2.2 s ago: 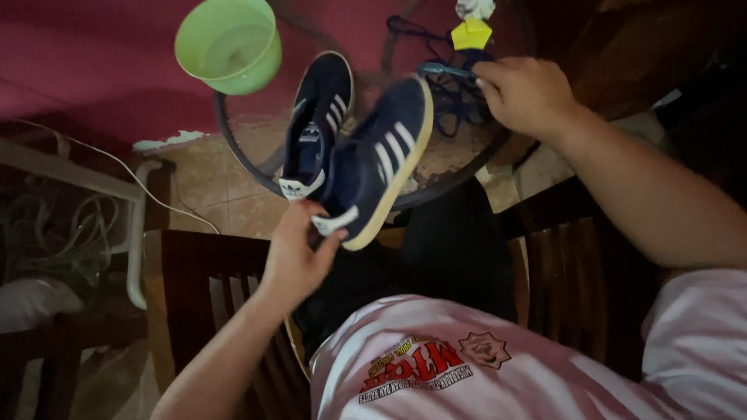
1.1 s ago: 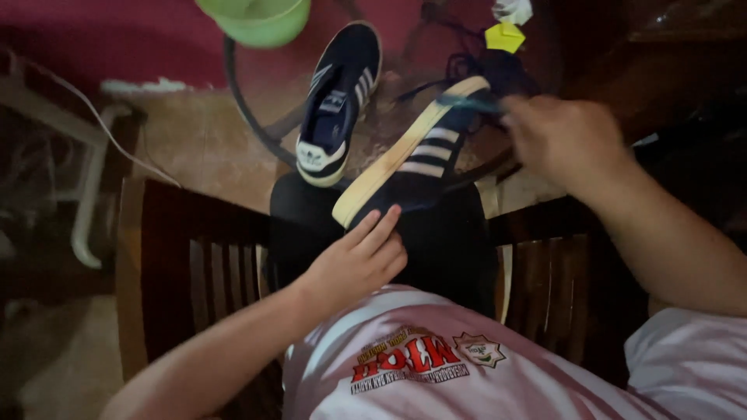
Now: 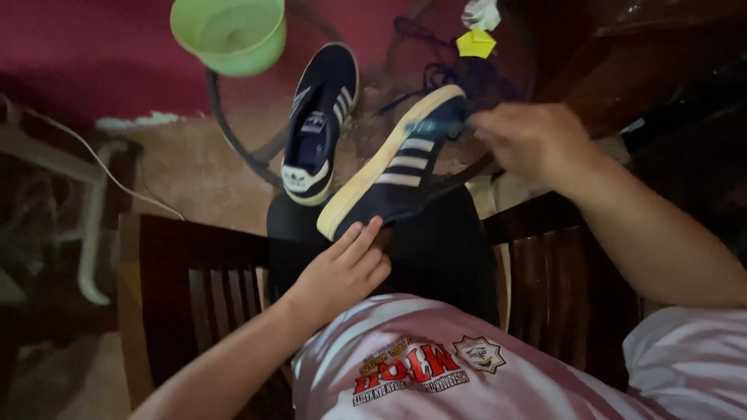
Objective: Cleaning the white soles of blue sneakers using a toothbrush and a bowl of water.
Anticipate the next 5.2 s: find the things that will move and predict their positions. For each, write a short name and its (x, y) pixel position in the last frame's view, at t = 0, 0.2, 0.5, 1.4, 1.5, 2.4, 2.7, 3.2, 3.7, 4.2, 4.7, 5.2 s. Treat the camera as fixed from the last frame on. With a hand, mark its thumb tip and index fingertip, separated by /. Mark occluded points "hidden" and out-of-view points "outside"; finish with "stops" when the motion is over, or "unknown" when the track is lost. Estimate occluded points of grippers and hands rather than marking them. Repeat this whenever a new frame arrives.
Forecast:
navy sneaker with white stripes: (397, 166) (396, 163) (399, 154) (375, 156) (371, 152) (380, 168) (378, 169) (381, 164) (366, 153) (373, 160) (379, 156) (419, 179)
blue toothbrush: (449, 124) (484, 80) (493, 83) (433, 165) (405, 202) (400, 219) (414, 215) (429, 172) (420, 165) (490, 87) (449, 126) (408, 199)
left hand: (388, 264)/(382, 260) (379, 260)/(382, 261) (385, 254)/(386, 254) (331, 217)/(315, 198) (330, 215)/(313, 197) (372, 247)/(338, 191) (370, 244)/(330, 184) (370, 242)/(331, 187) (362, 224)/(315, 178) (375, 238)/(322, 190) (371, 243)/(355, 214) (365, 242)/(403, 244)
right hand: (483, 138)/(478, 130) (512, 95)/(512, 90) (518, 98)/(516, 93) (463, 169)/(449, 164) (442, 203)/(437, 205) (433, 225)/(422, 208) (448, 204)/(435, 193) (461, 180)/(440, 166) (452, 164)/(443, 158) (503, 113)/(494, 100) (466, 149)/(461, 140) (460, 206)/(435, 189)

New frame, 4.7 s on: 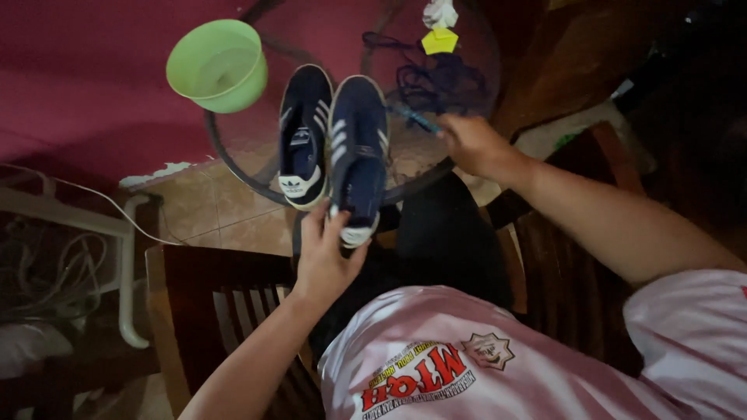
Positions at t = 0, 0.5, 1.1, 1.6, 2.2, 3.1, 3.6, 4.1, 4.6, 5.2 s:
navy sneaker with white stripes: (358, 157) (394, 170) (398, 169) (398, 172) (397, 170) (381, 163) (377, 160) (366, 171) (364, 168) (371, 166)
blue toothbrush: (423, 121) (393, 192) (433, 110) (453, 88) (454, 88) (462, 79) (412, 132) (441, 93) (410, 129) (397, 200)
left hand: (367, 238)/(345, 212) (357, 236)/(390, 231) (352, 235)/(393, 239) (372, 244)/(392, 243) (367, 239)/(384, 243) (356, 240)/(362, 228) (365, 237)/(362, 221) (370, 237)/(337, 213) (358, 228)/(322, 204) (354, 224)/(319, 203)
right hand: (441, 139)/(436, 133) (440, 189)/(415, 178) (473, 120)/(458, 114) (492, 103)/(471, 89) (483, 105)/(471, 95) (499, 99)/(477, 85) (458, 139)/(432, 131) (475, 108)/(454, 94) (443, 142)/(437, 117) (430, 182)/(408, 182)

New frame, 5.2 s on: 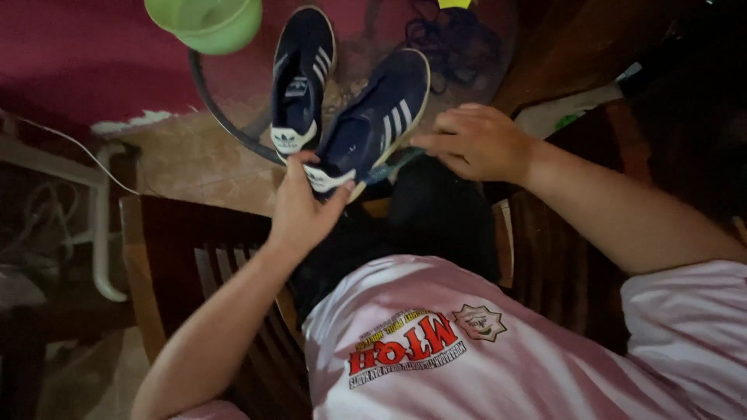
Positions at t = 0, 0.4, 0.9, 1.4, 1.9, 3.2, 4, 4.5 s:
blue toothbrush: (397, 162) (415, 133) (469, 63) (450, 81) (463, 65) (407, 85) (435, 62) (390, 134)
left hand: (349, 185)/(313, 159) (337, 176)/(307, 158) (337, 179)/(306, 152) (338, 180)/(306, 153) (347, 187)/(317, 156) (361, 202)/(375, 196) (356, 196)/(366, 190) (357, 199)/(366, 195)
right hand: (435, 146)/(411, 143) (456, 126)/(438, 116) (501, 63)/(486, 49) (484, 84)/(467, 73) (485, 76)/(472, 64) (456, 109)/(435, 89) (464, 94)/(456, 72) (442, 138)/(422, 124)

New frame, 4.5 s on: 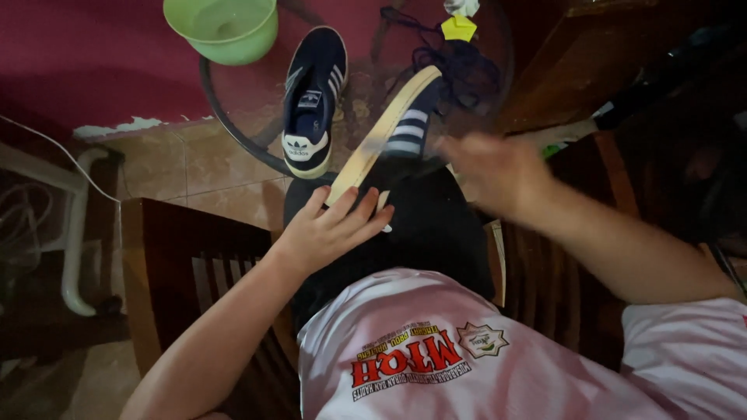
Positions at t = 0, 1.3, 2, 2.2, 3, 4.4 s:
blue toothbrush: (406, 152) (438, 94) (450, 88) (442, 87) (394, 157) (470, 67)
left hand: (377, 212)/(387, 207) (365, 209)/(390, 211) (365, 209)/(388, 210) (370, 212)/(389, 213) (378, 219)/(385, 206) (364, 197)/(374, 202)
right hand: (456, 157)/(438, 144) (479, 120)/(455, 98) (479, 112)/(465, 94) (469, 117)/(458, 98) (439, 166)/(427, 163) (497, 93)/(481, 70)

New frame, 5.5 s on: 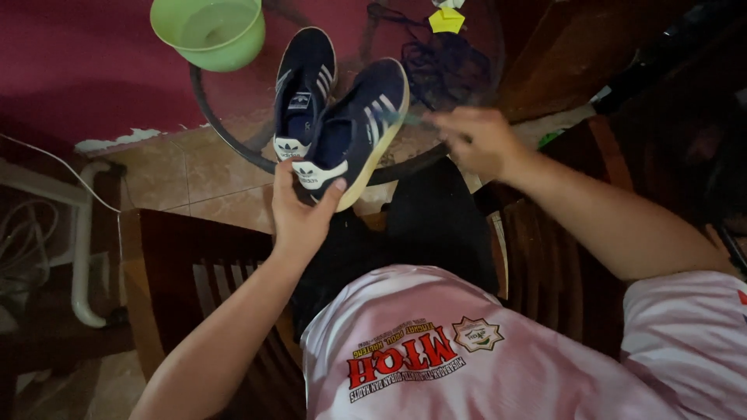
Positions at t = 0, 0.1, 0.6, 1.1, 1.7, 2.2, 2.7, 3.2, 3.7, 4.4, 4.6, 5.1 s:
navy sneaker with white stripes: (356, 134) (355, 133) (353, 126) (357, 128) (354, 128) (354, 126) (361, 131) (363, 135) (360, 140) (338, 152) (362, 153) (388, 170)
blue toothbrush: (418, 121) (387, 158) (380, 186) (377, 187) (413, 116) (376, 172) (398, 109) (400, 132) (398, 152) (404, 157) (389, 177) (417, 217)
left hand: (341, 181)/(307, 162) (337, 181)/(311, 165) (324, 176)/(309, 161) (327, 173)/(307, 155) (312, 174)/(291, 150) (324, 169)/(308, 147) (332, 180)/(316, 164) (336, 182)/(319, 167) (350, 187)/(310, 145) (347, 193)/(292, 144) (368, 204)/(330, 150) (365, 239)/(356, 196)
right hand: (447, 134)/(431, 120) (434, 158)/(410, 150) (429, 173)/(403, 167) (427, 169)/(398, 172) (460, 123)/(436, 113) (427, 168)/(403, 160) (439, 130)/(414, 112) (436, 139)/(420, 134) (430, 166)/(414, 151) (451, 151)/(422, 144) (439, 168)/(409, 161) (481, 192)/(441, 190)

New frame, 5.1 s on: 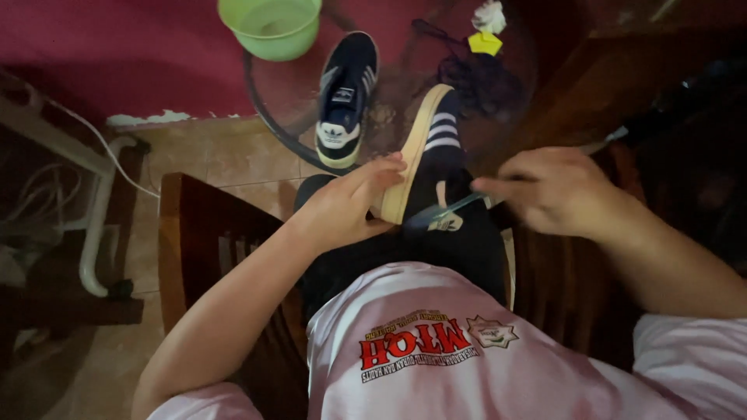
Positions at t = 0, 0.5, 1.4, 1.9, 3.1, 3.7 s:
blue toothbrush: (449, 209) (445, 180) (458, 167) hidden (477, 91) (469, 117)
left hand: (395, 225)/(397, 180) (401, 218)/(405, 189) (388, 232)/(395, 194) (394, 238)/(415, 198) (393, 236)/(421, 202) (379, 232)/(419, 208)
right hand: (512, 192)/(476, 184) (496, 169)/(474, 166) (497, 146)/(494, 150) (511, 129)/(493, 125) (506, 107)/(495, 95) (493, 128)/(480, 117)

